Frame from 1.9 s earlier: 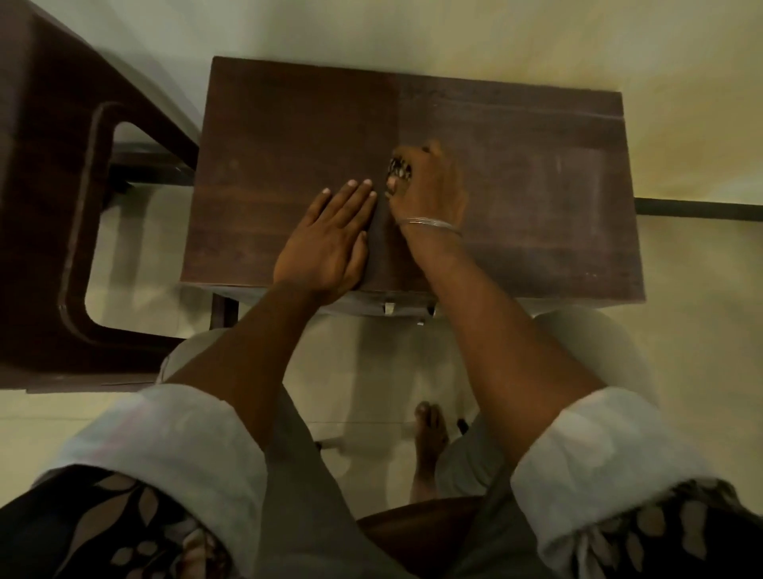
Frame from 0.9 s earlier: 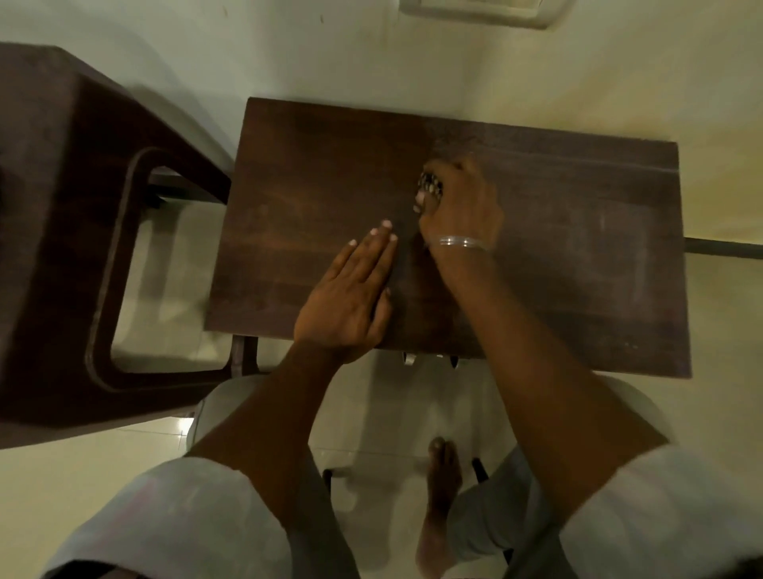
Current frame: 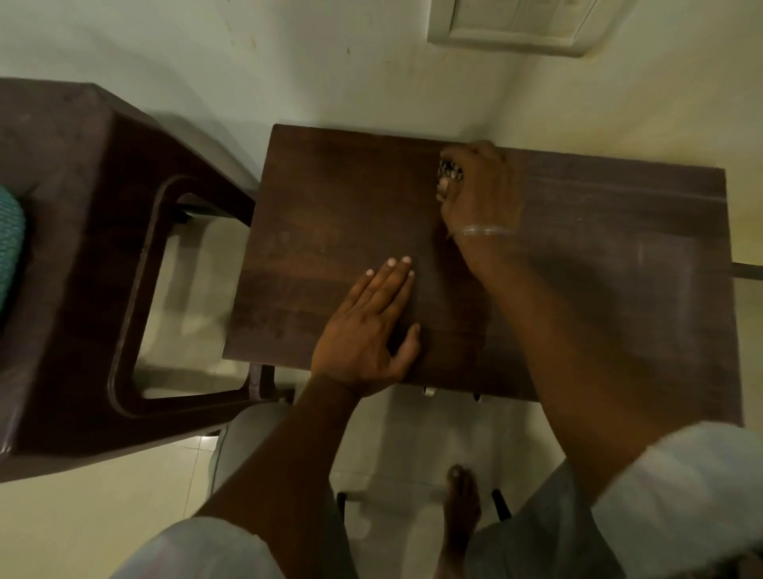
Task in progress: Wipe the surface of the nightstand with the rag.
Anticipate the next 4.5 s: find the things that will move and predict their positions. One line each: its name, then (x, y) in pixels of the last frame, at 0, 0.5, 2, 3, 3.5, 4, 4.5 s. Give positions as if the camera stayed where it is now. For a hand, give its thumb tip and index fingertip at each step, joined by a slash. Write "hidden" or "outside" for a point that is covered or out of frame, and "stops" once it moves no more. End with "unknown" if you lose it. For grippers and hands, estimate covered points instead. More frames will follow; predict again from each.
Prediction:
black patterned rag: (451, 171) (464, 189) (489, 162) (485, 283) (475, 342) (478, 358) (507, 339)
left hand: (416, 322)/(406, 268) (419, 323)/(410, 269) (416, 324)/(406, 270) (414, 326)/(407, 269) (421, 332)/(412, 275) (459, 353)/(454, 292) (467, 351)/(474, 294)
right hand: (453, 194)/(446, 158) (465, 211)/(463, 169) (483, 187)/(484, 156) (479, 298)/(481, 263) (472, 353)/(469, 322) (477, 370)/(476, 344) (505, 350)/(499, 325)

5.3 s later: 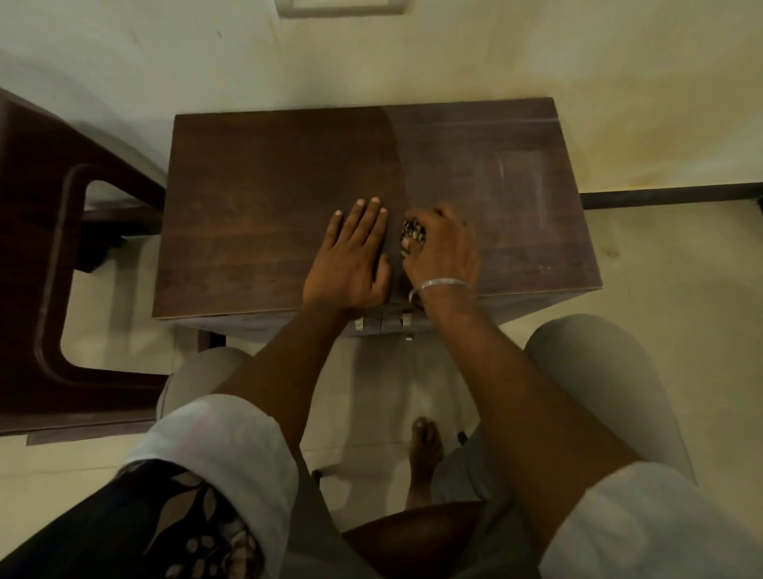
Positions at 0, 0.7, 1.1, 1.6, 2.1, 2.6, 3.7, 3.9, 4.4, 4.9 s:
black patterned rag: (414, 232) (416, 223) (409, 188) (401, 173) (397, 158) (400, 153) (393, 108) (403, 131) (415, 144) (426, 157)
right hand: (409, 245)/(406, 215) (412, 235)/(409, 206) (404, 195)/(403, 170) (398, 184)/(397, 153) (395, 167)/(395, 137) (398, 161)/(395, 132) (395, 124)/(387, 97) (407, 140)/(397, 114) (418, 152)/(405, 129) (426, 165)/(416, 141)

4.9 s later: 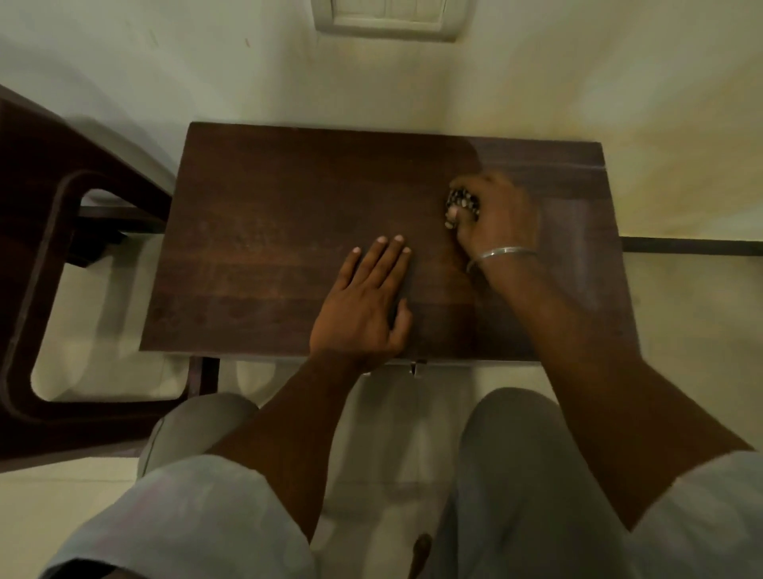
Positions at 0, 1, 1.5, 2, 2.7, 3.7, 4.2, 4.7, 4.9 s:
black patterned rag: (461, 202) (474, 193) (469, 226) (467, 265) (476, 282) (509, 339) (513, 317) (508, 281) (506, 247)
left hand: (405, 299)/(403, 248) (405, 298)/(402, 249) (403, 299)/(401, 249) (404, 300)/(402, 249) (408, 302)/(405, 252) (460, 321)/(449, 266) (460, 322)/(449, 260) stops
right hand: (461, 211)/(453, 183) (469, 206)/(462, 179) (465, 238)/(460, 209) (459, 275)/(457, 248) (461, 293)/(463, 265) (488, 350)/(494, 316) (498, 325)/(501, 295) (501, 286)/(497, 258) (499, 256)/(497, 229)

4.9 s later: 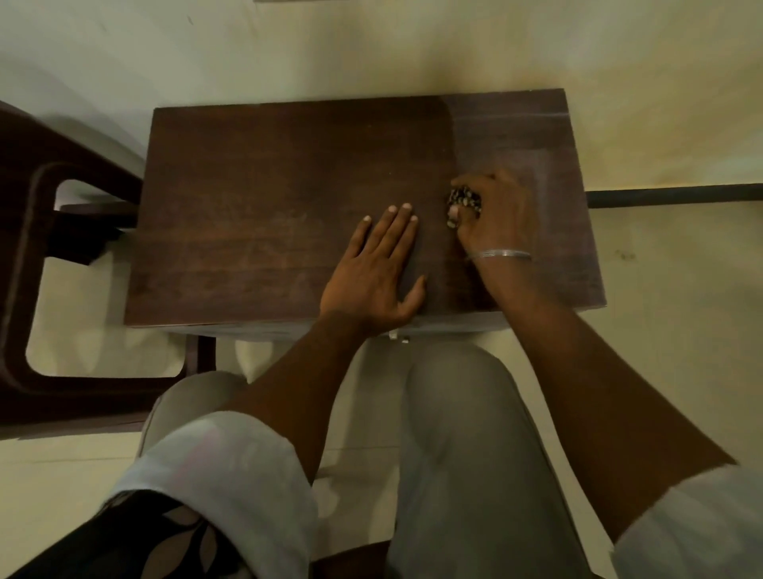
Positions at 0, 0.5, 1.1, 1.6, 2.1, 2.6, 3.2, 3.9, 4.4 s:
black patterned rag: (464, 199) (465, 179) (463, 166) (454, 129) (458, 109) (473, 93) (483, 133) (496, 154) (501, 191)
right hand: (458, 209)/(454, 182) (460, 189)/(454, 161) (457, 173)/(454, 147) (457, 139)/(450, 112) (463, 124)/(453, 96) (474, 110)/(469, 84) (484, 145)/(476, 118) (491, 168)/(485, 142) (499, 203)/(491, 177)

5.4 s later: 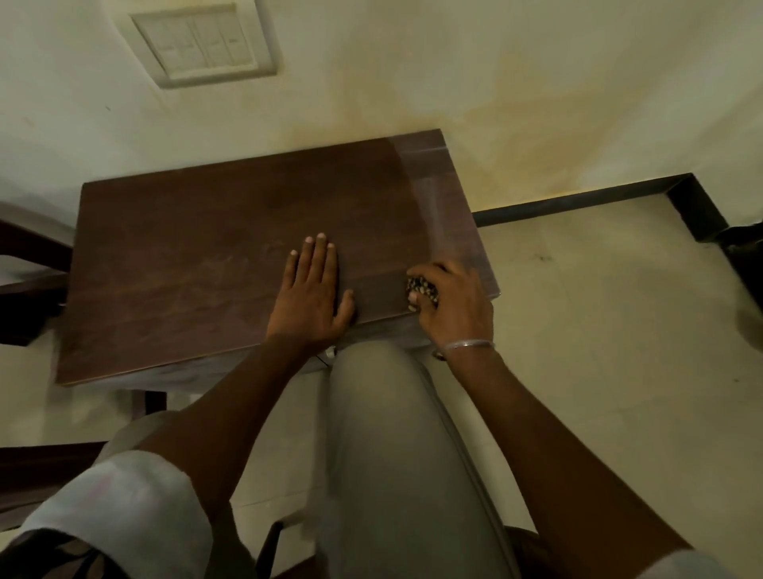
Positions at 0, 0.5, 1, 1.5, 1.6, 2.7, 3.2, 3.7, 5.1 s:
black patterned rag: (421, 288) (446, 283) (434, 238) (424, 201) (417, 198) (416, 177) (397, 147) (419, 131) (451, 190)
left hand: (352, 290)/(330, 245) (401, 293)/(389, 243) (394, 287)/(379, 236) (392, 283)/(366, 234) (386, 283)/(360, 233) (392, 277)/(368, 230) (392, 279)/(369, 234) (392, 276)/(370, 234) (386, 274)/(367, 231)
right hand: (417, 300)/(409, 274) (444, 291)/(436, 266) (435, 248)/(424, 223) (423, 210)/(417, 189) (413, 205)/(406, 184) (414, 183)/(403, 164) (398, 152)/(388, 135) (420, 139)/(410, 124) (450, 203)/(436, 187)

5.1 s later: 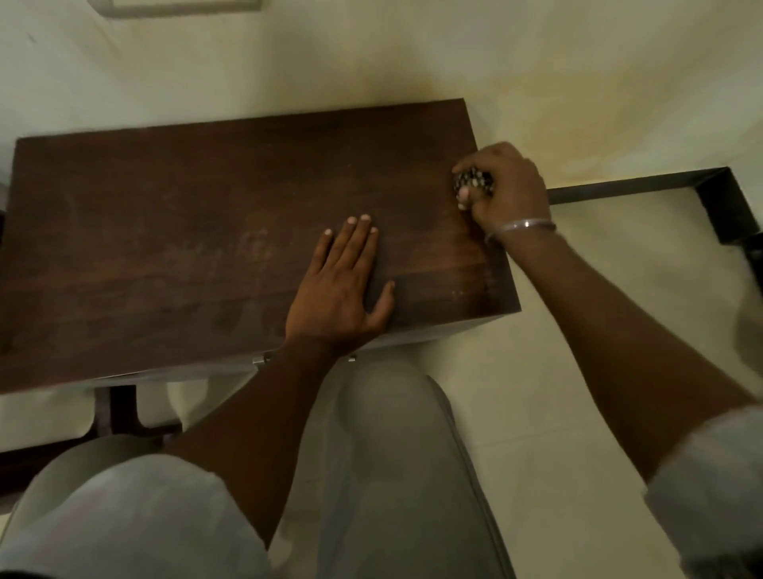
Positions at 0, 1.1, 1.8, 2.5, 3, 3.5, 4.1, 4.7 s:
black patterned rag: (473, 181) (498, 290) (288, 319) (62, 357) (222, 344) (317, 379) (327, 372) (318, 366)
left hand: (389, 280)/(370, 225) (379, 270)/(373, 234) (116, 307)/(109, 262) (17, 310)/(31, 276) (36, 312)/(38, 273) (216, 301)/(179, 258) (213, 303)/(180, 260) (205, 301)/(171, 257)
right hand: (471, 198)/(456, 177) (488, 302)/(480, 277) (293, 332)/(274, 313) (65, 362)/(44, 344) (222, 353)/(202, 331) (297, 394)/(331, 369) (311, 373)/(341, 367) (309, 366)/(336, 365)

